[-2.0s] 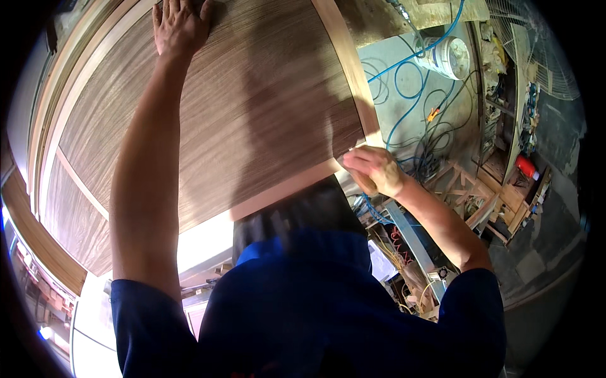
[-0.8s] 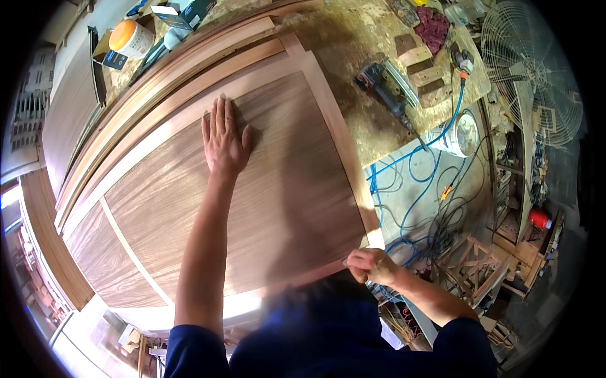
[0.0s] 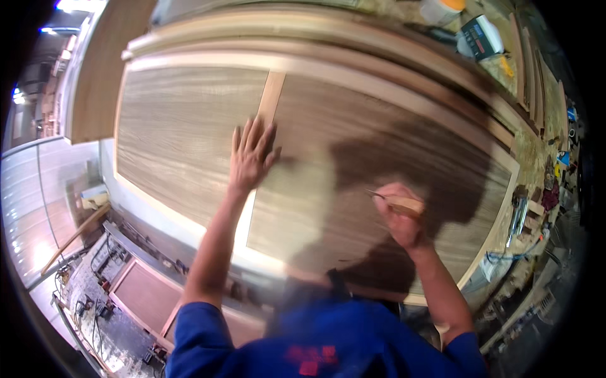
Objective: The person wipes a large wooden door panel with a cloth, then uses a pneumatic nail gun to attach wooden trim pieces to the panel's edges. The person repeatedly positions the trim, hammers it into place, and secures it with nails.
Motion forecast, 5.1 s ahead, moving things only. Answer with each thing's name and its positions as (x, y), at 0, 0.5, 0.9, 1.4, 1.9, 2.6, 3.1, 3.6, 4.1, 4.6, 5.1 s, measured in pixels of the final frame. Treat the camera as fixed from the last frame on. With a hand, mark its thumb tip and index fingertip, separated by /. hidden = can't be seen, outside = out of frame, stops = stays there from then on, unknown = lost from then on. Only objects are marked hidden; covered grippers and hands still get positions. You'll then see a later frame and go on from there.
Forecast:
wood-handled putty knife: (400, 201) (271, 268) (279, 262) (274, 265) (280, 251) (270, 268) (274, 272) (297, 282) (300, 287) (381, 264) (424, 248)
large framed wooden door panel: (294, 170) (294, 170) (294, 170) (294, 170) (290, 168) (285, 184) (290, 174) (303, 154) stops
right hand: (378, 197)/(382, 200) (270, 264)/(270, 265) (278, 258)/(276, 258) (274, 267)/(271, 259) (278, 249)/(275, 243) (266, 272)/(266, 267) (269, 276)/(267, 270) (286, 272)/(286, 270) (290, 281)/(291, 280) (366, 253)/(366, 256) (419, 247)/(409, 257)

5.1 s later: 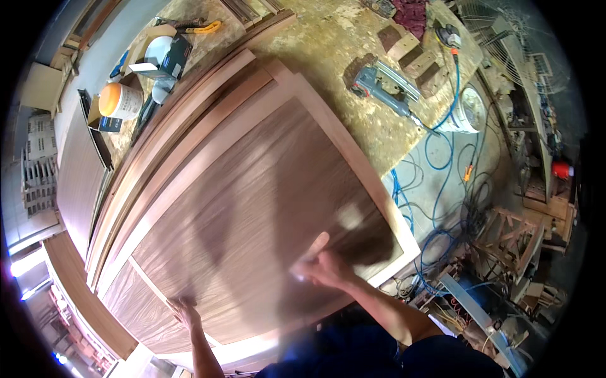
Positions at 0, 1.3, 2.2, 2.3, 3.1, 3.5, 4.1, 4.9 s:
wood-handled putty knife: (312, 253) (382, 229) (344, 250) (325, 259) (160, 268) (269, 207) (364, 106) (395, 94)
large framed wooden door panel: (237, 236) (238, 247) (235, 254) (235, 254) (235, 254) (235, 254) (244, 255) (232, 270)
left hand: (180, 296)/(167, 299) (173, 297)/(172, 298) (185, 296)/(176, 303) (188, 295)/(177, 300) (206, 296)/(180, 288) (204, 298)/(177, 289) (188, 302)/(168, 294) (196, 296)/(173, 290)
right hand: (298, 263)/(306, 274) (379, 217)/(385, 217) (328, 250)/(329, 247) (309, 259)/(312, 258) (159, 274)/(163, 274) (257, 206)/(260, 209) (358, 113)/(367, 117) (380, 97)/(385, 96)

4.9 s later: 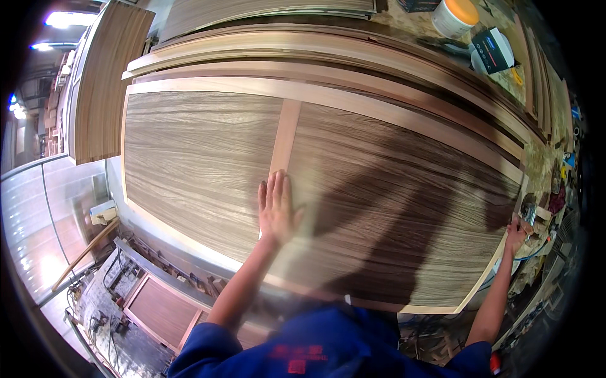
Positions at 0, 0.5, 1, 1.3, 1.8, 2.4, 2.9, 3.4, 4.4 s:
wood-handled putty knife: (521, 224) (499, 248) (404, 254) (376, 267) (361, 288) (353, 271) (306, 274) (285, 236) (291, 202)
gray and red pneumatic nail gun: (526, 206) (526, 206) (526, 206) (526, 206) (526, 206) (526, 206) (520, 213) (506, 274) (350, 124)
large framed wooden door panel: (289, 189) (300, 192) (304, 208) (315, 177) stops
left hand: (303, 205)/(285, 176) (302, 217)/(292, 182) (301, 224)/(297, 195) (305, 215)/(299, 183) (286, 218)/(283, 197) (352, 284)/(352, 287) (310, 265)/(317, 275) (297, 235)/(302, 243) (304, 211)/(304, 223)
right hand: (516, 217)/(515, 217) (490, 238)/(488, 236) (388, 246)/(388, 242) (359, 257)/(359, 255) (344, 292)/(350, 290) (352, 297)/(356, 295) (513, 227)/(520, 221) (502, 281)/(507, 272) (332, 144)/(340, 141)

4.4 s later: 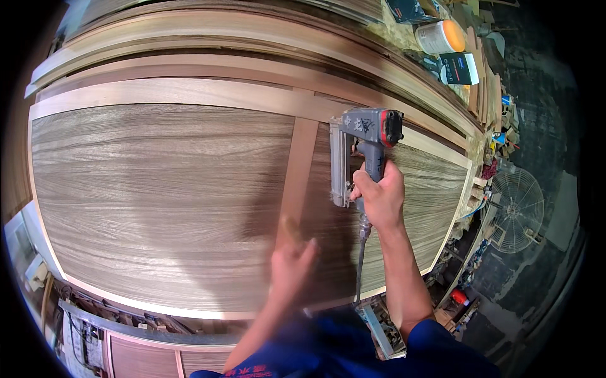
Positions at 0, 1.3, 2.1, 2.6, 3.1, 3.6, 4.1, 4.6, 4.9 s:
wood-handled putty knife: (291, 234) (290, 238) (367, 277) (417, 269) (411, 270) (396, 272) (414, 291) (448, 199) (455, 174)
gray and red pneumatic nail gun: (365, 146) (353, 163) (392, 304) (418, 312) (434, 298) (455, 275) (481, 192) (477, 181) (480, 184)
left hand: (313, 241)/(312, 251) (313, 241)/(313, 250) (376, 276)/(372, 271) (420, 268)/(415, 268) (414, 269)/(410, 268) (397, 269)/(396, 264) (410, 286)/(410, 283) (448, 191)/(450, 188) (451, 166)/(455, 166)
right hand: (356, 173)/(357, 166) (348, 194)/(346, 182) (382, 317)/(384, 305) (407, 321)/(409, 315) (423, 309)/(425, 302) (444, 285)/(445, 279) (471, 204)/(471, 198) (468, 193)/(467, 186) (470, 197)/(470, 193)

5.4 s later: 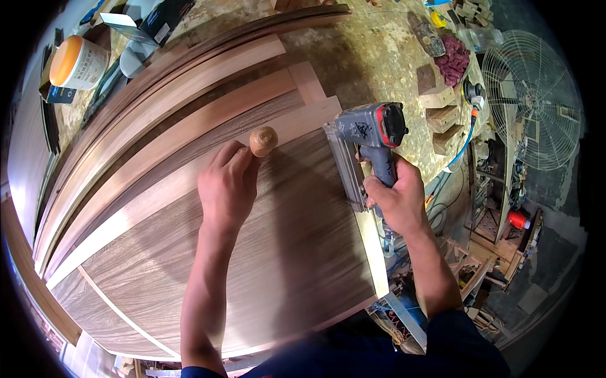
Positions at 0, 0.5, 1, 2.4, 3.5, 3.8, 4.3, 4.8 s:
wood-handled putty knife: (261, 145) (267, 146) (274, 142) (206, 238) (145, 204) (147, 194) (148, 196) (153, 211)
gray and red pneumatic nail gun: (366, 144) (362, 147) (374, 154) (351, 168) (204, 228) (188, 225) (189, 229) (250, 286)
left hand: (257, 156)/(253, 154) (259, 158)/(254, 152) (261, 157)/(258, 153) (207, 216)/(206, 210) (146, 217)/(138, 214) (147, 216)/(143, 211) (146, 216)/(142, 211) (148, 228)/(148, 224)
right hand: (367, 179)/(362, 160) (359, 183)/(353, 163) (375, 191)/(369, 171) (350, 206)/(343, 181) (211, 263)/(210, 246) (193, 257)/(192, 235) (193, 260)/(193, 238) (254, 310)/(252, 294)

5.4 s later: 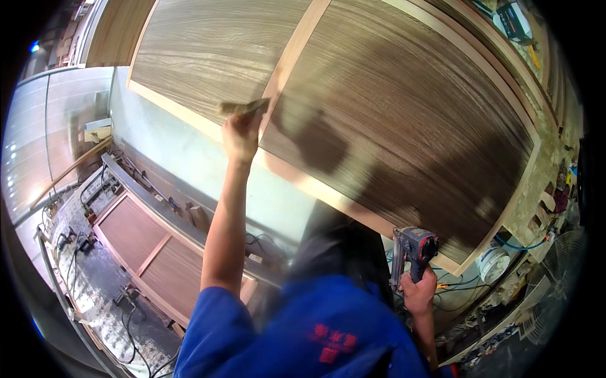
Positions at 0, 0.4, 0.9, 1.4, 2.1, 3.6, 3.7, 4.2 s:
wood-handled putty knife: (244, 108) (277, 93) (283, 88) (283, 83) (214, 68) (201, 71) stops
gray and red pneumatic nail gun: (413, 253) (397, 253) (367, 239) (373, 250) (437, 294) (443, 288) (441, 288) (438, 291)
left hand: (260, 112)/(258, 111) (283, 98)/(278, 103) (289, 90)/(281, 98) (286, 91)/(286, 95) (231, 67)/(227, 68) (220, 71)/(215, 70) stops
right hand: (404, 275)/(407, 268) (387, 276)/(390, 263) (356, 263)/(362, 251) (358, 271)/(363, 258) (425, 302)/(435, 299) (433, 298)/(445, 290) (432, 298)/(442, 291) (429, 300)/(437, 295)

